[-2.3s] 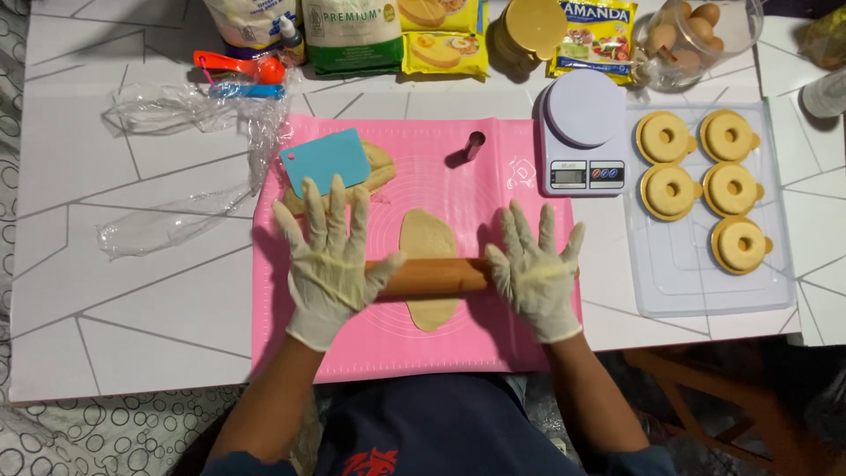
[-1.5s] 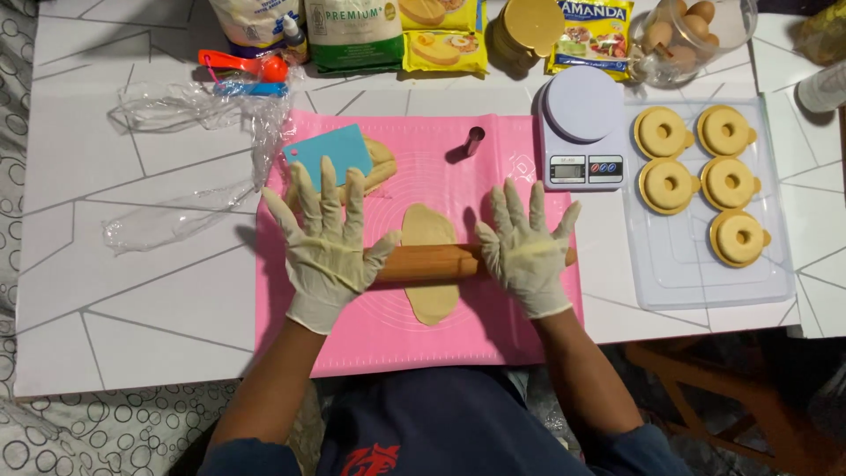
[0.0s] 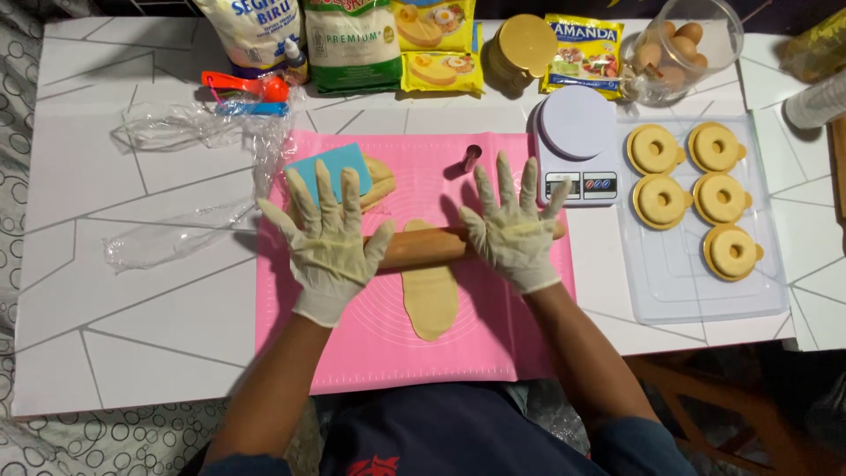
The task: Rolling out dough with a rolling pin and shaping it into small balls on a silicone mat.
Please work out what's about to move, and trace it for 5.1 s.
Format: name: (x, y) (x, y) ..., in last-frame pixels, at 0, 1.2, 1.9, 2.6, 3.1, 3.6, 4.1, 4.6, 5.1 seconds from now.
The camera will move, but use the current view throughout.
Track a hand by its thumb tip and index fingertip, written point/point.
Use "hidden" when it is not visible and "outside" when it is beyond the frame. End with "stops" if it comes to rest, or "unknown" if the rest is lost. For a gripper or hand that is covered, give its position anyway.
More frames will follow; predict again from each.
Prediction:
wooden rolling pin: (426, 247) (427, 259) (429, 278) (443, 323) (440, 308) (430, 278) (423, 261) (426, 263) (424, 275)
left hand: (391, 222)/(350, 169) (390, 250)/(373, 208) (405, 246)/(375, 198) (417, 357)/(401, 287) (416, 313)/(395, 250) (392, 238)/(351, 182) (392, 202)/(346, 142) (397, 215)/(360, 150) (406, 259)/(374, 189)
right hand: (458, 206)/(473, 158) (468, 245)/(484, 204) (477, 242)/(488, 201) (496, 327)/(505, 285) (490, 298)/(500, 253) (479, 231)/(499, 192) (458, 221)/(482, 175) (456, 225)/(484, 179) (452, 249)/(482, 198)

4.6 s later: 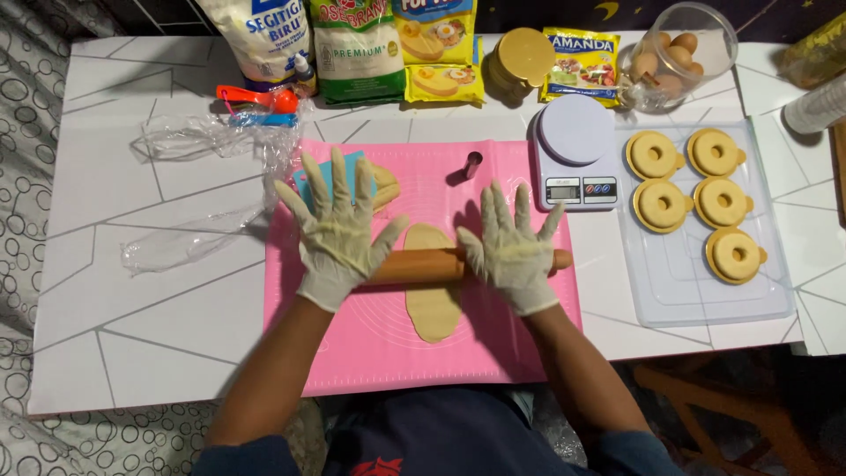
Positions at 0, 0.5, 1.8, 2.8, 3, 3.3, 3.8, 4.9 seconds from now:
wooden rolling pin: (428, 266) (426, 276) (440, 299) (440, 305) (388, 258) (253, 224) (268, 217) (250, 214)
left hand: (400, 219)/(365, 157) (409, 261)/(378, 193) (409, 297)/(379, 235) (397, 334)/(369, 320) (352, 321)/(333, 313) (293, 295)/(258, 280) (298, 259)/(262, 262) (299, 199)/(261, 172)
right hand: (458, 229)/(484, 184) (454, 252)/(483, 203) (493, 278)/(499, 236) (491, 321)/(482, 268) (468, 273)/(472, 233) (472, 254)/(469, 225) (460, 256)/(455, 231) (413, 252)/(414, 218)

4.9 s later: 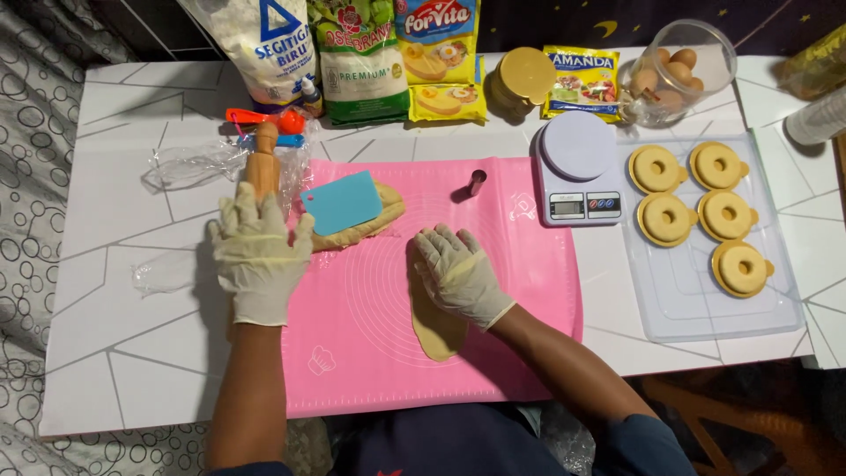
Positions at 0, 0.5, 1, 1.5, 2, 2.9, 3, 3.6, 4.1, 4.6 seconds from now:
small piece of dough: (436, 300) (434, 306) (429, 306) (429, 312) (428, 314) (431, 330) (432, 335) (436, 335) (442, 354) (439, 252)
left hand: (305, 223)/(268, 198) (382, 235)/(385, 209) (379, 232)/(385, 203) (387, 231)/(386, 203) (381, 237)/(384, 209) (381, 236)/(386, 214) (381, 237)/(387, 215) (380, 237)/(377, 221) (382, 237)/(378, 218) (381, 239)/(383, 215)
right hand: (418, 272)/(418, 237) (417, 281)/(418, 232) (407, 299)/(418, 245) (407, 307)/(417, 249) (399, 317)/(402, 264) (417, 355)/(417, 294) (427, 374)/(421, 311) (434, 335)/(425, 298) (426, 377)/(417, 365) (441, 255)/(428, 247)

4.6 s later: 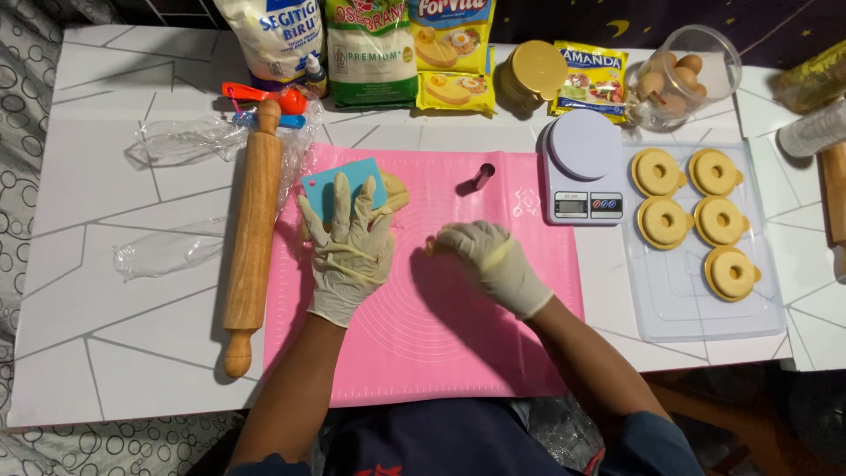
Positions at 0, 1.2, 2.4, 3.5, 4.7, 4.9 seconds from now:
small piece of dough: (453, 246) (455, 287) (459, 263) (452, 257) stops
right hand: (450, 248)/(437, 240) (449, 314)/(449, 276) (454, 271)/(452, 251) (450, 273)/(454, 270) (445, 266)/(448, 276) (441, 266)/(443, 263)

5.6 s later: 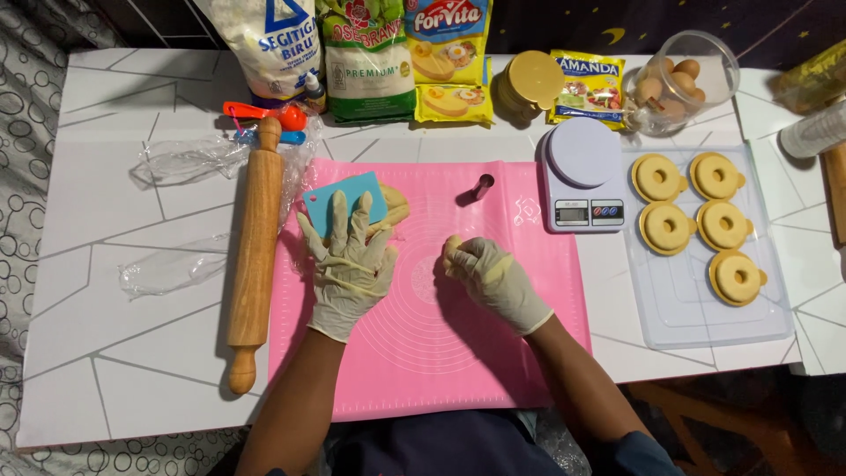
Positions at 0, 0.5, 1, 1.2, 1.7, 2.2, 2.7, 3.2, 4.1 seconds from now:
small piece of dough: (455, 257) (455, 250) (456, 246) (458, 243) (474, 242) (470, 270) (460, 279) stops
right hand: (442, 254)/(444, 259) (449, 248)/(448, 239) (444, 259)/(447, 234) (449, 269)/(454, 230) (463, 255)/(466, 238) (451, 309)/(453, 263) (448, 307)/(443, 272) (482, 279)/(461, 250) (483, 259)/(456, 241)

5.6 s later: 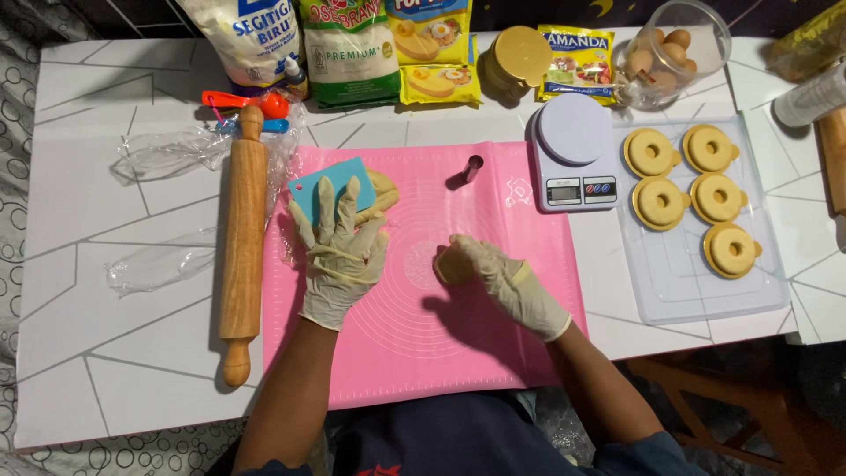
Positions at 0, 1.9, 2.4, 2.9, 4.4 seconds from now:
right hand: (464, 259)/(452, 243) (462, 267)/(448, 246) (474, 280)/(461, 252) (460, 283)/(454, 249) (458, 293)/(442, 264)

